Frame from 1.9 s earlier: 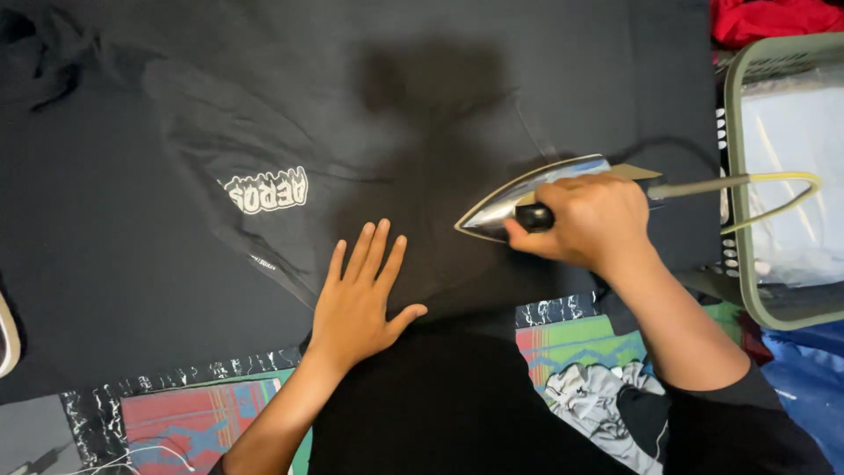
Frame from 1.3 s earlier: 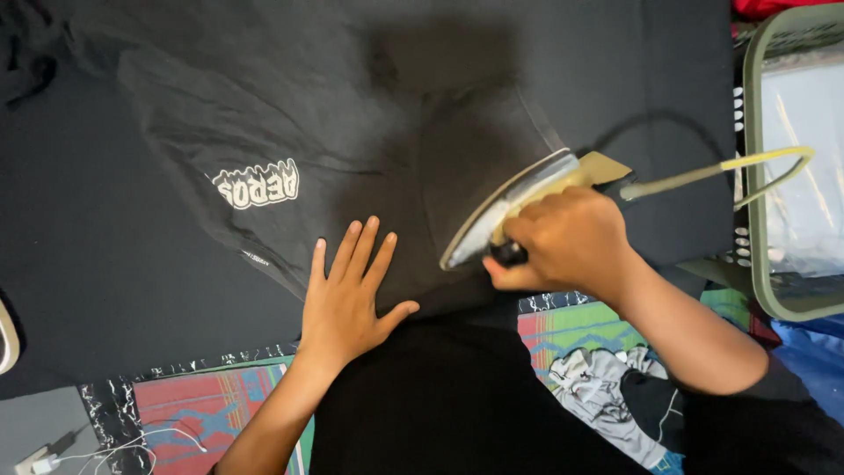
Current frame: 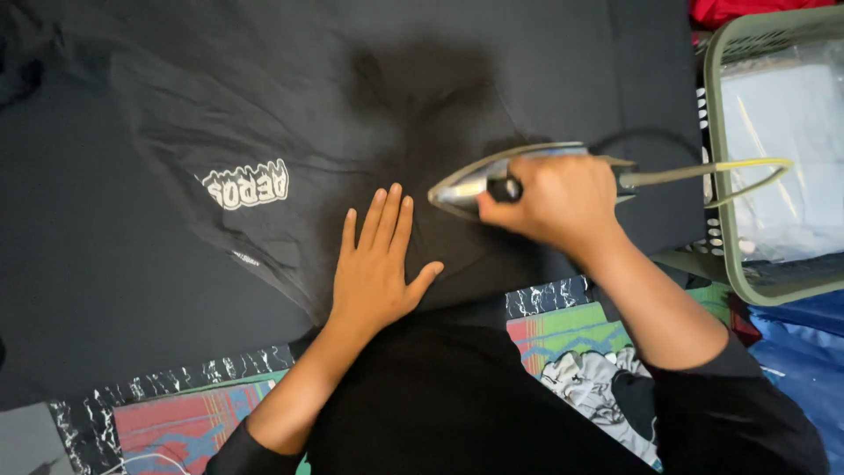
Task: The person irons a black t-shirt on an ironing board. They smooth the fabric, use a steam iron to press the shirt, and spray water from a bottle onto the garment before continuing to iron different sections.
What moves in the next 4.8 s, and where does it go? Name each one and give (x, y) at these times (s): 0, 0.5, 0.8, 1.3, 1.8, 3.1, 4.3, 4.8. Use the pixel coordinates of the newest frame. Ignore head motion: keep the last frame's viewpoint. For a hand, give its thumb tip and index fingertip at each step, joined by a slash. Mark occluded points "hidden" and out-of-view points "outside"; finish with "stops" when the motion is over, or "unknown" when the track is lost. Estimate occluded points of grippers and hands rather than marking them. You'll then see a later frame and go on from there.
metal iron with black handle: (527, 182) (541, 191) (519, 174) (552, 141) (559, 166) (550, 176) (774, 65) (783, 87)
left hand: (442, 267)/(409, 200) (440, 267)/(406, 202) (440, 268)/(404, 202) (437, 274)/(402, 206) (433, 280)/(400, 210) (435, 283)/(403, 209) (454, 288)/(424, 228) (459, 290)/(434, 228)
right hand: (485, 197)/(526, 189) (496, 207)/(538, 199) (471, 189)/(515, 180) (506, 115)/(547, 119) (505, 181)/(554, 176) (504, 201)/(544, 195) outside/(792, 108) outside/(770, 133)

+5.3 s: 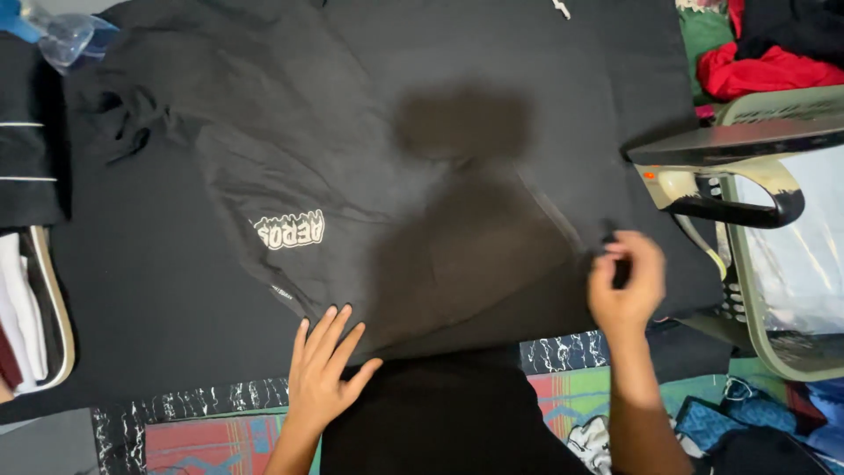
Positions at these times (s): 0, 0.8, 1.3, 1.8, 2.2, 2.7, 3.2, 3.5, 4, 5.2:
metal iron with black handle: (725, 169) (725, 169) (725, 169) (725, 169) (725, 169) (725, 169) (725, 169) (725, 169) (725, 169) (702, 156)
black t-shirt with white logo: (323, 185) (311, 149) (246, 251) (275, 284) (328, 234) (316, 246) (327, 262) (325, 263) (301, 268) (301, 268)
left hand: (378, 355)/(363, 326) (319, 286)/(325, 278) outside outside (276, 66)/(266, 76) (302, 93)/(280, 78) (402, 111)/(398, 99) (404, 111)/(400, 100) (425, 173)/(412, 145) (410, 168)/(395, 114)
right hand: (619, 258)/(622, 243) (603, 236)/(596, 243) (691, 387)/(681, 361) (637, 249)/(637, 229) (523, 132)/(524, 125) (509, 216)/(514, 215) (492, 244)/(492, 248) (489, 250)/(499, 241) (452, 247)/(443, 217) (764, 188)/(746, 182)

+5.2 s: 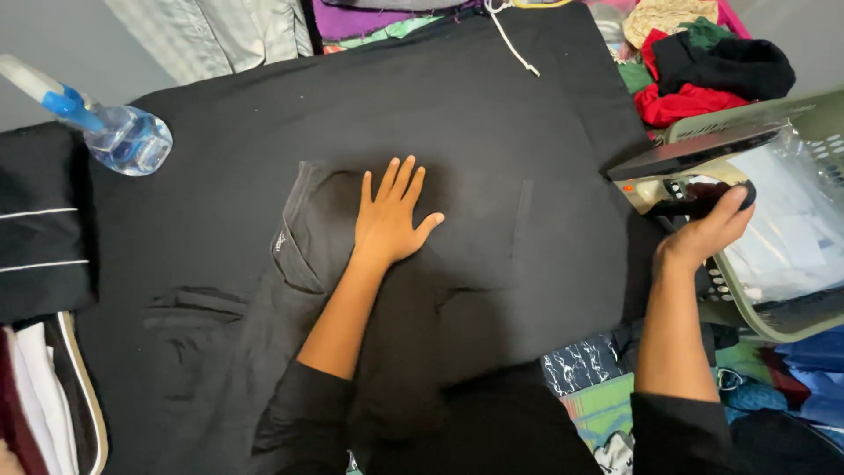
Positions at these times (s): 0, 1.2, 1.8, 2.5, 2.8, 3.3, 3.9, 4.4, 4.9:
metal iron with black handle: (686, 174) (496, 190) (487, 187) (507, 202) (499, 215) (488, 237) (483, 218) (483, 232) (511, 263)
left hand: (441, 213)/(419, 169) (412, 194)/(402, 162) (408, 195)/(399, 163) (411, 194)/(399, 163) (405, 190)/(399, 163) (408, 192)/(400, 162) (407, 194)/(399, 165) (408, 193)/(399, 164) (415, 194)/(400, 164)
right hand: (741, 193)/(724, 191) (465, 188)/(494, 175) (454, 178)/(485, 168) (480, 200)/(510, 186) (475, 205)/(505, 195) (461, 232)/(490, 220) (460, 194)/(491, 191) (456, 225)/(485, 216) (480, 282)/(508, 266)

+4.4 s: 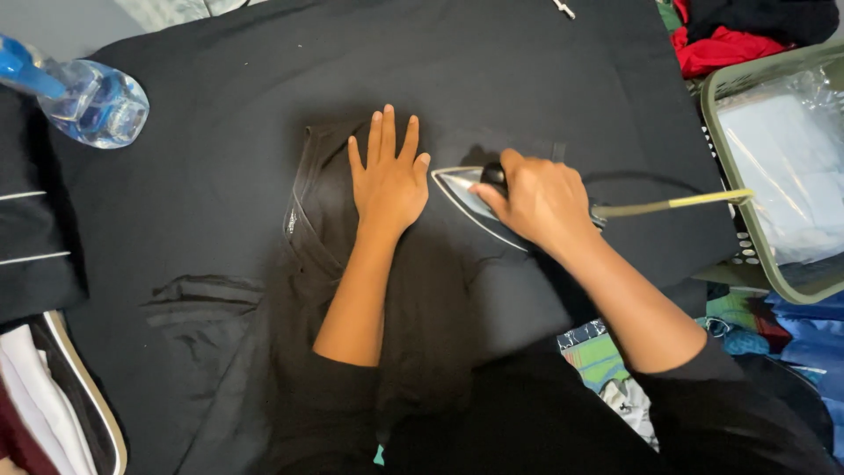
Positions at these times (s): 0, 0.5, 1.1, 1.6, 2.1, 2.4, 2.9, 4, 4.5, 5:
metal iron with black handle: (512, 201) (544, 235) (557, 246) (550, 242) (535, 209) (512, 170) (506, 159) (551, 174) (526, 154) (506, 152)
right hand: (482, 194)/(513, 182) (510, 256)/(539, 237) (521, 273)/(555, 255) (510, 260)/(545, 248) (510, 202)/(544, 197) (480, 150)/(513, 144) (471, 144)/(504, 136) (518, 170)/(546, 154) (490, 144)/(519, 131) (467, 146)/(497, 132)

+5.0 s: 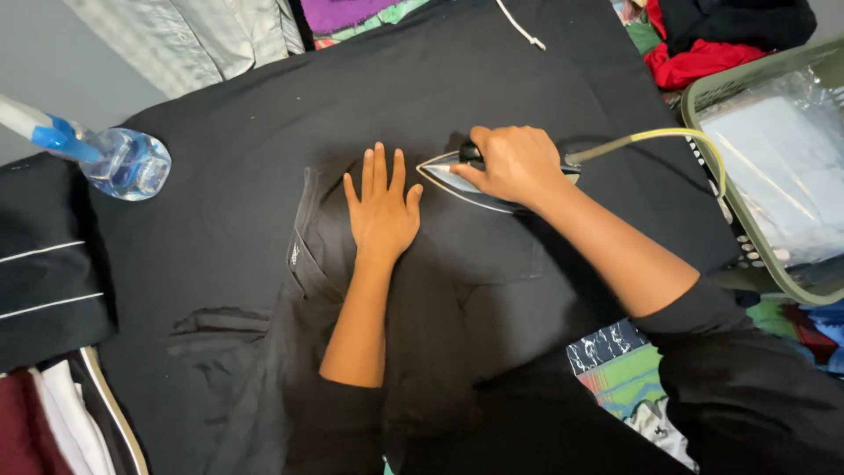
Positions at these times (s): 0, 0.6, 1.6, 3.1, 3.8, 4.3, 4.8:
metal iron with black handle: (496, 174) (506, 165) (536, 228) (709, 112) (702, 148) (701, 140) (701, 140)
left hand: (419, 184)/(398, 153) (419, 183)/(399, 151) (418, 182)/(398, 151) (422, 175)/(402, 139) (417, 179)/(397, 144) (463, 160)/(452, 131) (401, 251)/(372, 218)
right hand: (459, 172)/(487, 157) (472, 151)/(506, 139) (505, 236)/(527, 217) (781, 100)/(768, 127) (751, 165)/(763, 155) (724, 261)/(745, 248) (543, 207)/(550, 176)

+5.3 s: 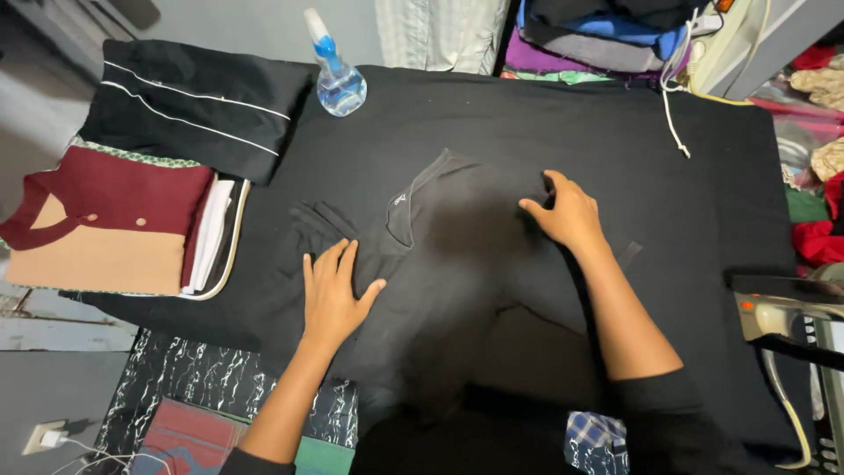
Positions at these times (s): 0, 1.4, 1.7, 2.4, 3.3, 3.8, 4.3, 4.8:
black t-shirt with white logo: (422, 290) (770, 163) outside (499, 236) (501, 235) (522, 252) (512, 263) (516, 267)
left hand: (381, 284)/(356, 246) outside outside (348, 106)/(348, 96) (371, 304)/(334, 284) (322, 337)/(310, 342) (280, 347)/(277, 352) (286, 359)/(292, 372)

